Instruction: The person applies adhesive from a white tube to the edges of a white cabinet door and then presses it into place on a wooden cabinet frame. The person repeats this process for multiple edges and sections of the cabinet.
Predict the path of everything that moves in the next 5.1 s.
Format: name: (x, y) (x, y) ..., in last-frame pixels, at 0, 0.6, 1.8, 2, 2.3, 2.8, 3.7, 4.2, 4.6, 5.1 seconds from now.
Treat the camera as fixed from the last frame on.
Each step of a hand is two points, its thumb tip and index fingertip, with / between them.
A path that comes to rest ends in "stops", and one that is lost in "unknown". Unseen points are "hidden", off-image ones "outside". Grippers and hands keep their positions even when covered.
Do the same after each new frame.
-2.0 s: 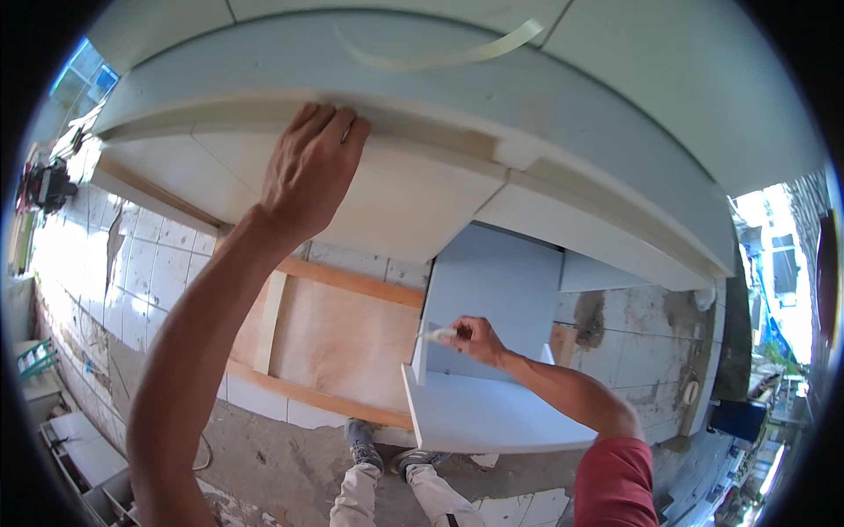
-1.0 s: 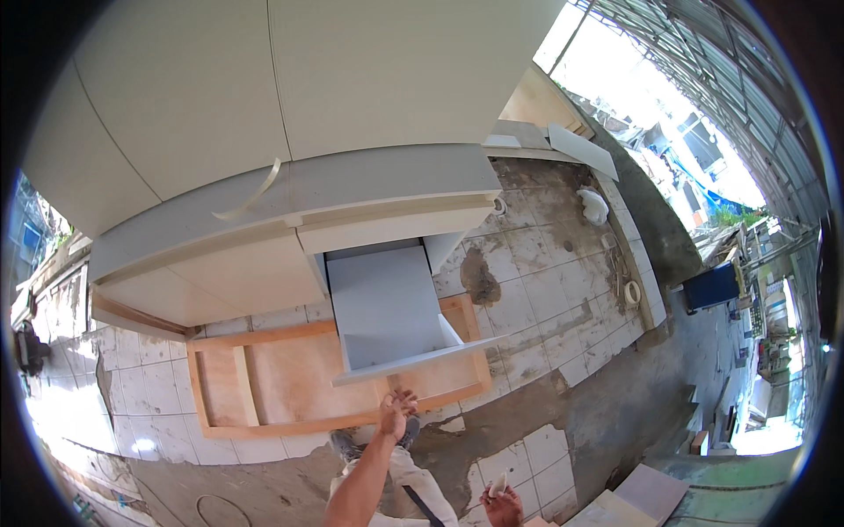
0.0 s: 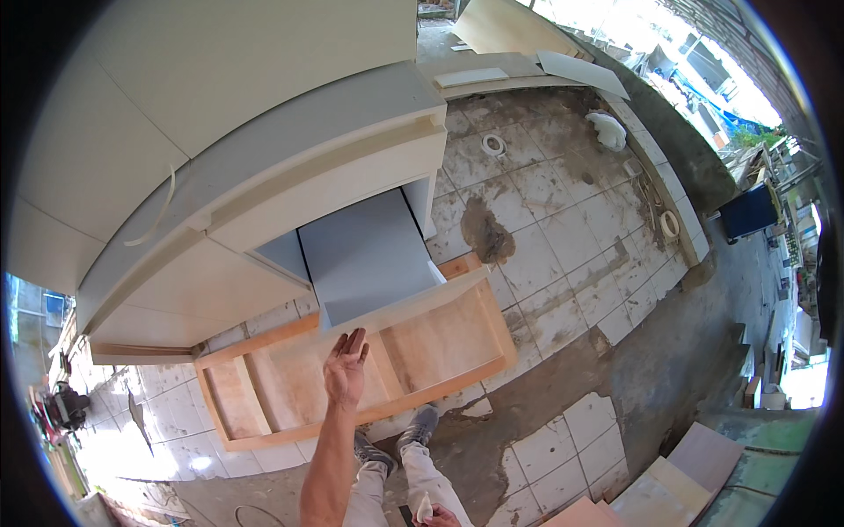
small white glue bottle: (425, 509) (431, 511) (428, 509) (429, 511) (414, 519) outside (182, 491) (177, 473) (175, 454) (163, 444)
white cabinet drawer: (380, 283) (370, 254) (351, 245) stops
left hand: (352, 356)/(346, 333) (334, 290)/(323, 272) (362, 434)/(359, 431) (402, 471)/(399, 457) (390, 459)/(387, 445) (291, 510)/(287, 501) (191, 504)/(183, 486) (174, 485)/(174, 475) (174, 459)/(175, 455) (162, 447)/(165, 445)
right hand: (429, 514)/(428, 500) (432, 519)/(430, 505) (435, 514)/(426, 505) (434, 514)/(424, 507) (420, 520)/(411, 512) outside (185, 499)/(183, 492) (178, 479)/(176, 472) (176, 459)/(177, 449) (142, 338)/(149, 350)

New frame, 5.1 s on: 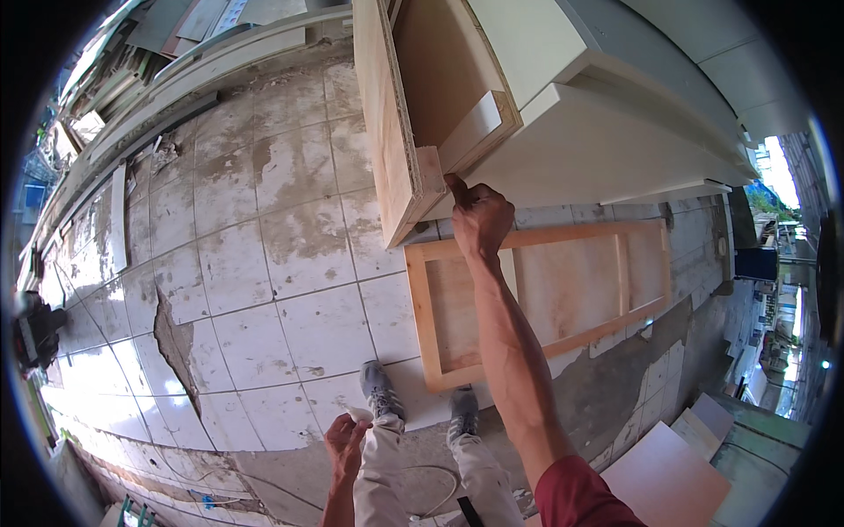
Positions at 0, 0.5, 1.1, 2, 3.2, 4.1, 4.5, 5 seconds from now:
small white glue bottle: (360, 416) (378, 412) (376, 393) (443, 301) (647, 175) (632, 106) (630, 108) (612, 100)
framed plywood panel with white strip: (455, 92) (462, 94) (449, 135) (456, 147) stops
left hand: (364, 422)/(362, 416) (380, 416)/(378, 411) (380, 400)/(378, 393) (438, 308)/(442, 305) (492, 307)/(498, 306) (486, 344)/(483, 328) stops
right hand: (455, 177)/(467, 207) (450, 190)/(450, 212) (419, 197)/(403, 197) (458, 310)/(457, 297) (637, 181)/(653, 182) (630, 107)/(652, 131) (628, 103)/(650, 140) (605, 97)/(632, 118)

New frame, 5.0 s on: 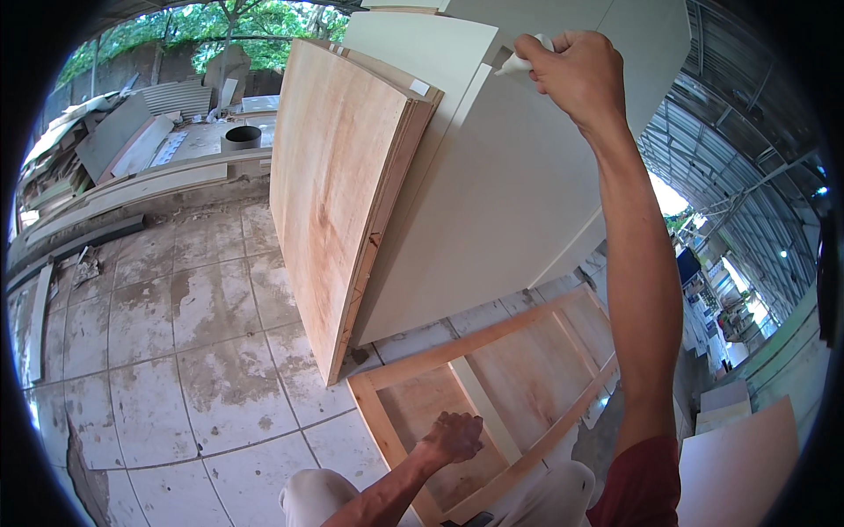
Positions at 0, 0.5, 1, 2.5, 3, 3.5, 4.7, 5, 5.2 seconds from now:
small white glue bottle: (524, 57) (520, 53) (518, 52) (512, 61) (522, 54) (529, 53) (500, 100) (480, 140) (470, 165)
left hand: (480, 446)/(472, 430) (482, 445)/(469, 430) (480, 446)/(469, 430) (480, 457)/(472, 435) (479, 458)/(472, 435) (478, 459)/(474, 434) (477, 460)/(474, 437) (467, 450)/(465, 435) (460, 449)/(461, 438)
right hand: (520, 50)/(540, 70) (515, 46)/(536, 74) (510, 45)/(533, 73) (497, 61)/(526, 77) (507, 53)/(532, 75) (517, 49)/(537, 68) (483, 102)/(507, 115) (465, 139)/(485, 152) (454, 164)/(473, 174)

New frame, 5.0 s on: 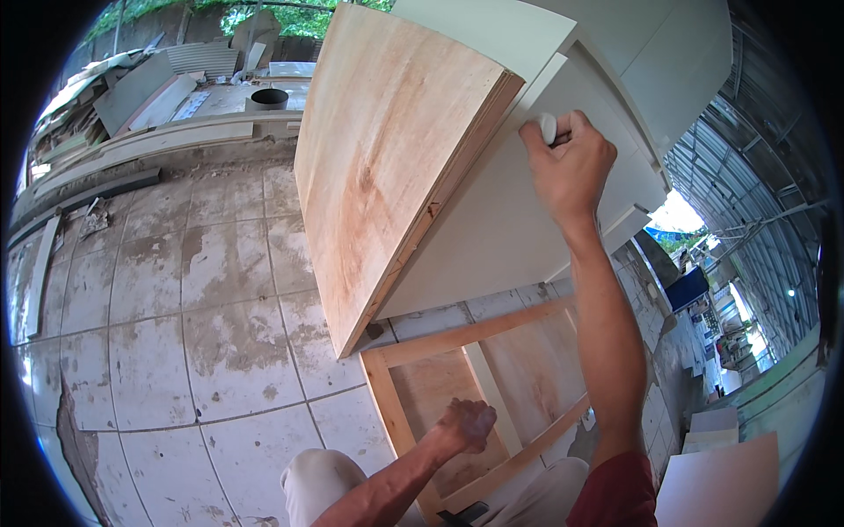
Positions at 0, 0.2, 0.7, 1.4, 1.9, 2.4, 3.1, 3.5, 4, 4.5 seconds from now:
small white glue bottle: (545, 128) (531, 150) (491, 201) (574, 88) (569, 93) (570, 93) (569, 94) (557, 112) (551, 129) (577, 83)
left hand: (478, 438)/(478, 423) (472, 436)/(474, 425) (429, 372)/(424, 373) (443, 378)/(434, 380) stops
right hand: (530, 123)/(547, 140) (515, 146)/(532, 160) (480, 195)/(498, 204) (557, 87)/(577, 106) (554, 91)/(573, 108) (552, 93)/(574, 114) (551, 94)/(571, 111) (545, 112)/(561, 125) (530, 126)/(548, 138) (561, 81)/(578, 97)

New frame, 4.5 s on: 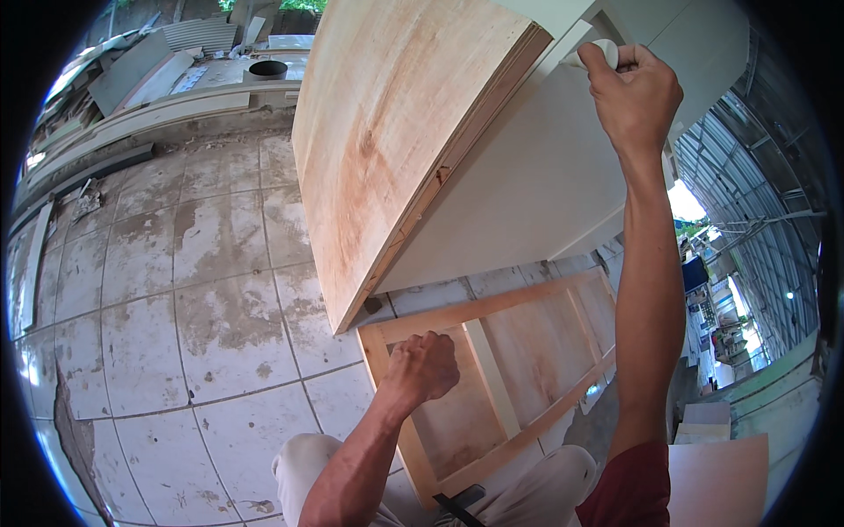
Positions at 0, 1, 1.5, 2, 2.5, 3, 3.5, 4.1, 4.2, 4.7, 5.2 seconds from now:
small white glue bottle: (601, 54) (598, 56) (601, 53) (602, 54) (594, 62) (574, 98) (543, 130) (487, 194) (478, 202) (495, 204) (539, 170)
left hand: (442, 361)/(437, 363) (441, 362)/(436, 362) (440, 361)/(437, 361) (445, 361)/(437, 360) (445, 363)/(437, 361) (448, 362)/(439, 359) (447, 355)/(437, 353) (439, 313)/(439, 315) (446, 317)/(445, 318) (456, 320)/(458, 323) (463, 325)/(461, 325)
right hand: (585, 50)/(601, 69) (581, 53)/(601, 72) (582, 51)/(602, 68) (583, 52)/(601, 69) (578, 62)/(596, 75) (555, 94)/(570, 107) (526, 126)/(542, 140) (474, 192)/(492, 199) (467, 202)/(483, 208) (485, 201)/(499, 211) (527, 162)/(535, 177)

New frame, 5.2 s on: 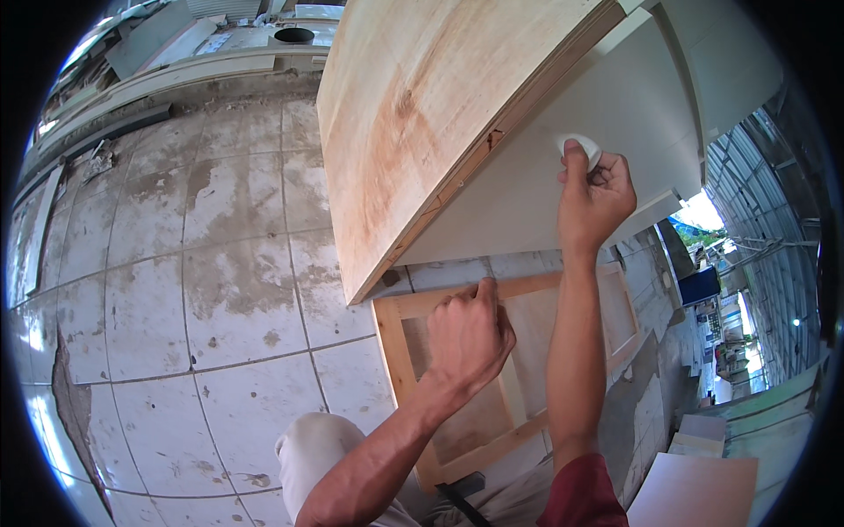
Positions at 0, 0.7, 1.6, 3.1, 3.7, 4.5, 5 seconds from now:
small white glue bottle: (582, 152) (576, 133) (562, 145) (568, 134) (551, 160) (522, 178) (476, 216)
left hand: (488, 306)/(487, 306) (485, 303)/(481, 303) (481, 298)/(476, 298) (482, 299)/(473, 296) (483, 309)/(474, 303) (489, 304)/(483, 296) (504, 321)/(504, 309)
right hand: (570, 141)/(576, 158) (558, 124)/(571, 141) (544, 135)/(554, 156) (549, 126)/(562, 145) (535, 147)/(546, 168) (506, 166)/(518, 187) (466, 205)/(475, 225)

